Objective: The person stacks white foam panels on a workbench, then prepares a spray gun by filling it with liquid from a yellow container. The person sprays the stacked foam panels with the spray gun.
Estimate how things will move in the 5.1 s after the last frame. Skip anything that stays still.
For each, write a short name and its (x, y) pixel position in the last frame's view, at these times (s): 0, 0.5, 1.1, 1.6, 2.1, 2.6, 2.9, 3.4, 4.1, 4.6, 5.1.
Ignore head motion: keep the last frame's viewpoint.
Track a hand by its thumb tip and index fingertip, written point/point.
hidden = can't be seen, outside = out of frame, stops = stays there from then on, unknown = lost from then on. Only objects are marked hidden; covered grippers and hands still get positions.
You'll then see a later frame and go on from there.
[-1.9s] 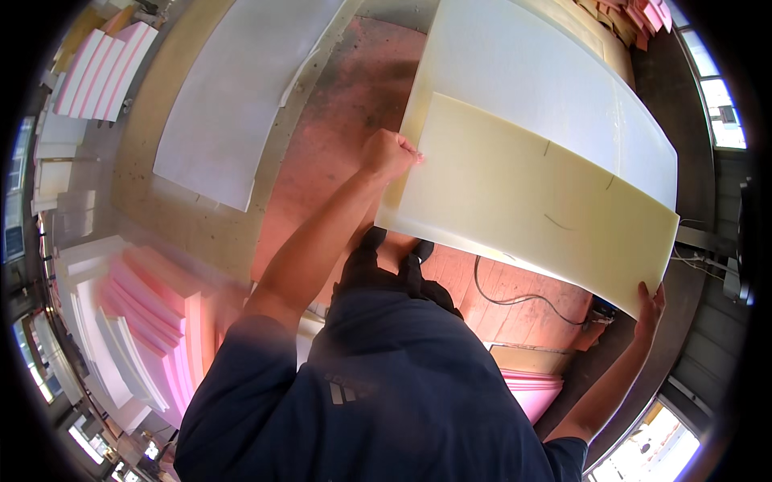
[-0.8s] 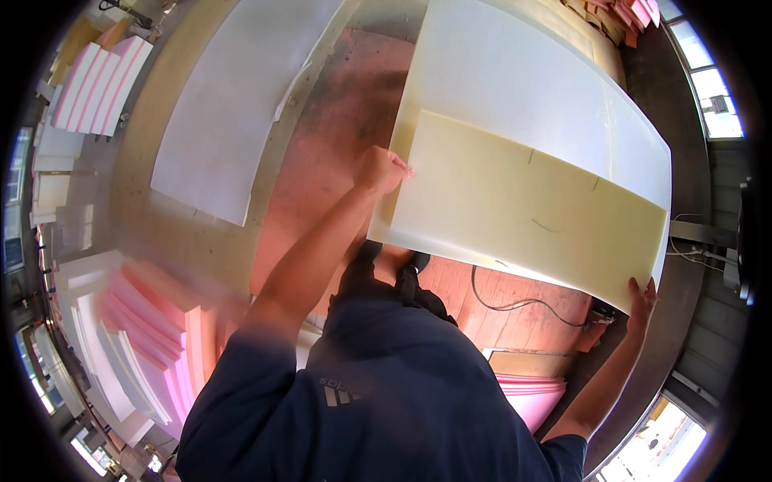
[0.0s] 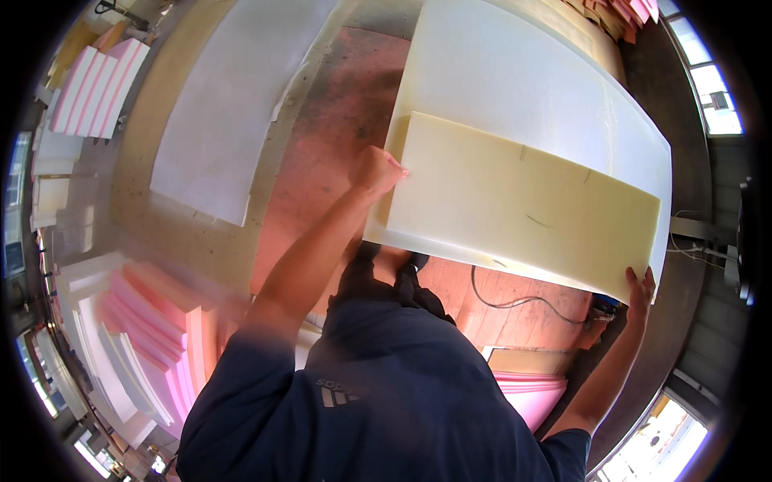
long white foam panel: (521, 202) (530, 212) (539, 216) (550, 225) (563, 232) (552, 220) (551, 225) (556, 227) (536, 216) (500, 200) (502, 196)
left hand: (406, 173)/(397, 174) (395, 171)/(385, 171) (456, 253)/(481, 213) (477, 261)/(501, 217) (501, 254)/(517, 207) (484, 216)/(497, 163) (449, 207)/(466, 155) unknown
right hand: (630, 268)/(636, 258) (626, 267)/(631, 256) (617, 258)/(618, 250) (590, 254)/(591, 248) (592, 253)/(589, 253) (598, 254)/(594, 255) (595, 254)/(592, 253) (583, 248)/(583, 248) (581, 248)/(579, 247) (573, 237)/(587, 223) (441, 140)/(462, 123)

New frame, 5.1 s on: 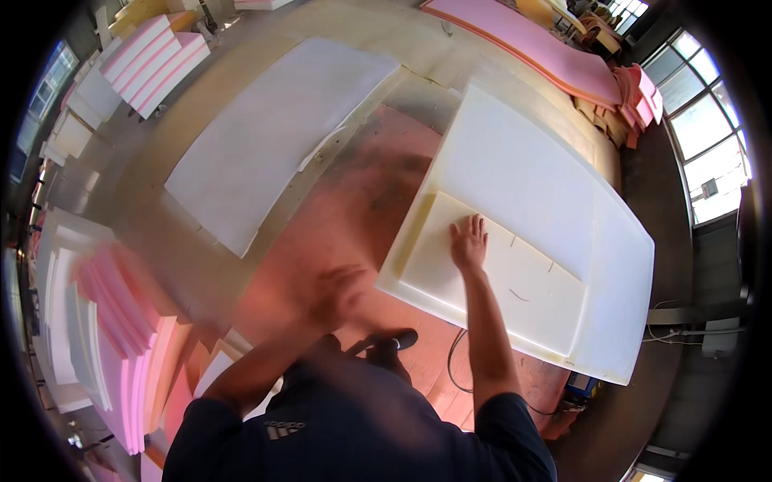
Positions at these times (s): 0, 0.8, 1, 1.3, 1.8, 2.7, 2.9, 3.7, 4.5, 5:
long white foam panel: hidden (75, 335) (75, 335) (75, 335) (82, 332) (96, 202) (124, 213) (176, 427) (722, 267) (670, 221)
left hand: (360, 293)/(365, 273) (127, 300)/(123, 299) (107, 310)/(104, 316) (81, 329)/(89, 335) (90, 339)/(96, 339) (97, 218)/(95, 205) (112, 214)/(113, 207) (279, 45)/outside (593, 141)/(565, 115) (566, 119)/(562, 112)
right hand: (453, 226)/(474, 216) (220, 121)/(230, 122) (166, 158)/(171, 156) (150, 164)/(154, 160) (141, 195)/(144, 187) (181, 228)/(198, 216) (234, 269)/(281, 260) outside unknown

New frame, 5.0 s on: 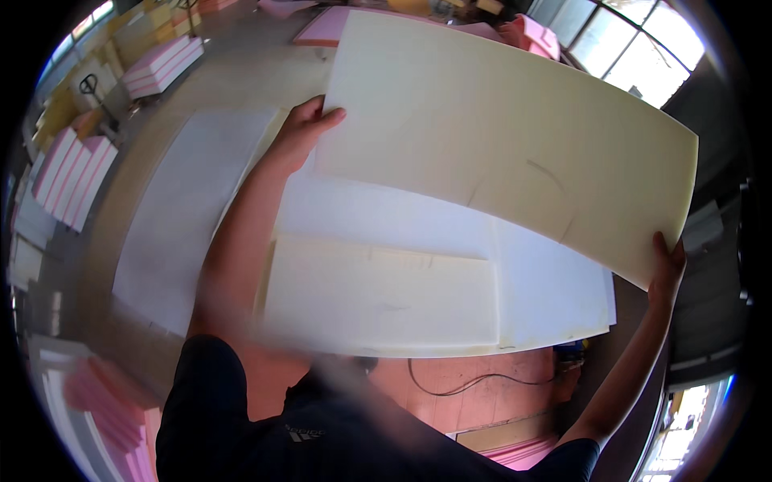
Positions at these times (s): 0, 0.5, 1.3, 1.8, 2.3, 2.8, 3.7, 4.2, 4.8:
long white foam panel: (513, 145) (413, 183) (406, 203) (407, 204) (410, 205) (412, 206) (413, 207) (415, 210) (415, 216)
left hand: (342, 109)/(347, 101) (304, 178)/(304, 176) (301, 204)/(298, 199) (301, 206)/(298, 202) (302, 206)/(298, 202) (303, 207)/(298, 202) (301, 209)/(296, 206) stops
right hand: (659, 232)/(666, 222) (537, 208)/(542, 198) (520, 214)/(524, 205) (520, 213)/(523, 204) (521, 213)/(524, 203) (521, 213)/(524, 203) (515, 216)/(520, 206) (512, 221)/(515, 212) (512, 223)/(514, 213)

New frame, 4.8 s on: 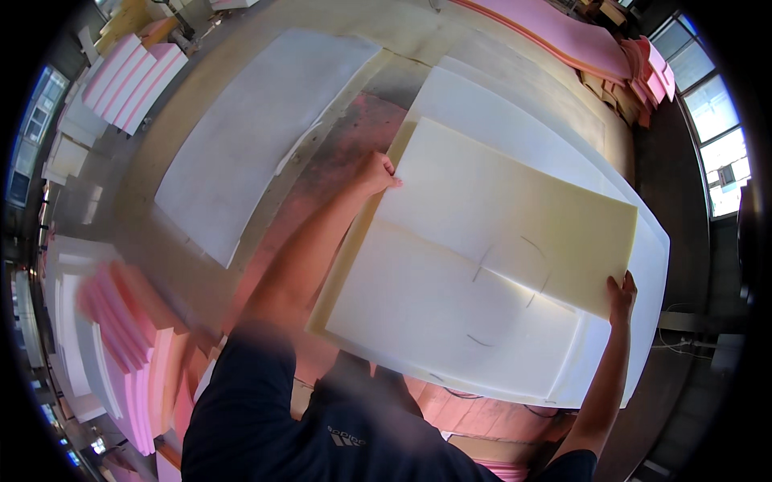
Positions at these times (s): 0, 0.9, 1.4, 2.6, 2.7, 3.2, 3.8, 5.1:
long white foam panel: (513, 219) (487, 202) (470, 194) (447, 180) (461, 185) (469, 211) (469, 211) hidden
left hand: (400, 185)/(390, 177) (502, 288)/(508, 244) unknown
right hand: (611, 279)/(615, 268) (596, 276)/(600, 262) (585, 274)/(587, 265) (576, 268)/(582, 260) (562, 276)/(579, 263) (547, 289)/(571, 274) (442, 257)/(475, 250) (106, 265)/(106, 259)

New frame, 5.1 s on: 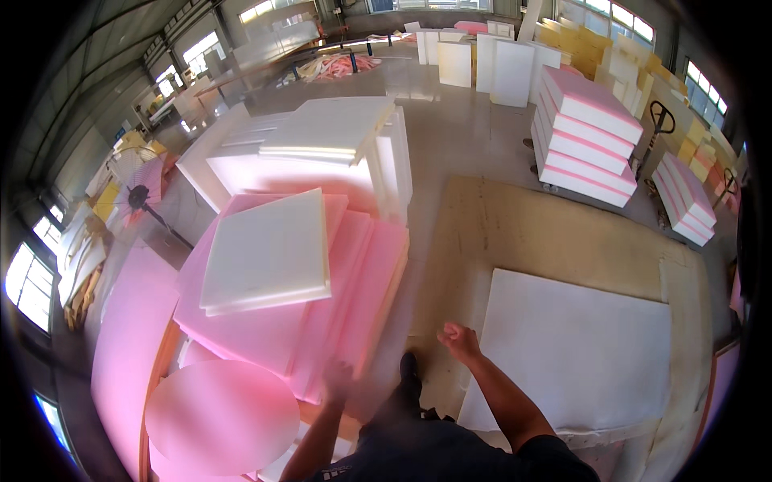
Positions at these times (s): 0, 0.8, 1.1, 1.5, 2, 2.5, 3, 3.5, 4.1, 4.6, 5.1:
wide white foam panel: (328, 125) (342, 111) (336, 123) (328, 119) (288, 70) (259, 225) (273, 251) stops
white foam panel with pen marks: hidden hidden hidden hidden (321, 151) (321, 151) (321, 151) (320, 132) (256, 276) (259, 269) (262, 362)
white foam panel with pen marks: hidden hidden hidden hidden (352, 101) (352, 101) (352, 101) (349, 97) (281, 204) (285, 226) (285, 226)
left hand: (348, 362)/(338, 348) (351, 277)/(343, 279) (366, 278)/(359, 284) (359, 270)/(354, 276) (343, 292)/(338, 297) (330, 312)/(326, 316) (357, 214)/(359, 219) (320, 118)/(314, 124) (291, 287)/(286, 297) (275, 274)/(273, 278) (315, 428)/(291, 424)
right hand: (440, 331)/(446, 320) (383, 134)/(387, 139) (367, 134)/(371, 142) (365, 105)/(368, 110) (301, 61)/(295, 60) (290, 230)/(293, 233) (393, 138)/(396, 142) (370, 105)/(369, 109) (326, 216)/(329, 218) (315, 243)/(310, 261) (293, 311)/(270, 320)

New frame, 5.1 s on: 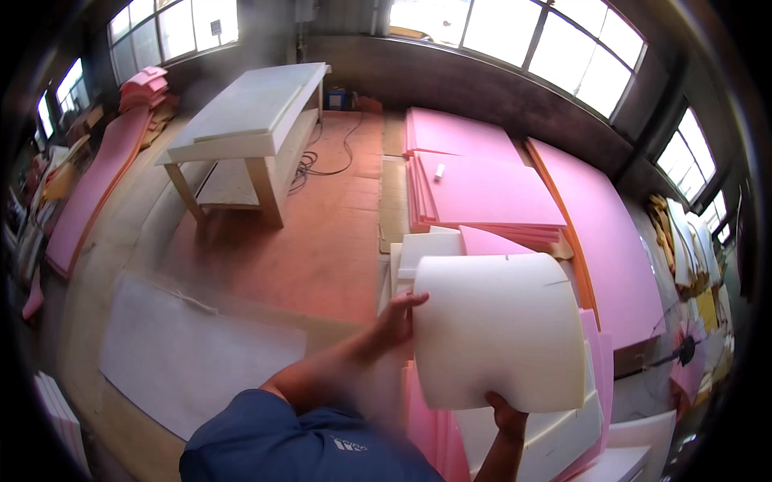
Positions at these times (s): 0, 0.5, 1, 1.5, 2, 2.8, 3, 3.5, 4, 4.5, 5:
white foam panel with pen marks: (497, 331) (363, 229) (366, 209) (336, 141) (203, 104) (227, 54) (245, 41) (300, 47) (302, 40) (289, 66) (285, 78)
white foam panel with pen marks: (540, 461) (540, 461) (552, 452) (493, 252) (362, 41) (261, 92) stops
left hand: (425, 294)/(446, 289) (338, 215)/(344, 219) (334, 198)/(339, 201) (327, 153)/(326, 151) (174, 138)/(168, 143) (212, 69)/(199, 77) (235, 56)/(226, 62) (275, 49)/(272, 50) (279, 47)/(271, 48) (277, 76)/(274, 79) (277, 94)/(276, 96)
right hand: (491, 391)/(508, 369) (515, 409)/(511, 418) outside (581, 219)/(591, 220) (391, 51)/(394, 45) (287, 117)/(286, 122) (298, 86)/(296, 94) (339, 42)/(339, 42) (355, 22)/(355, 19) (320, 35)/(318, 32) (301, 47)/(297, 45)

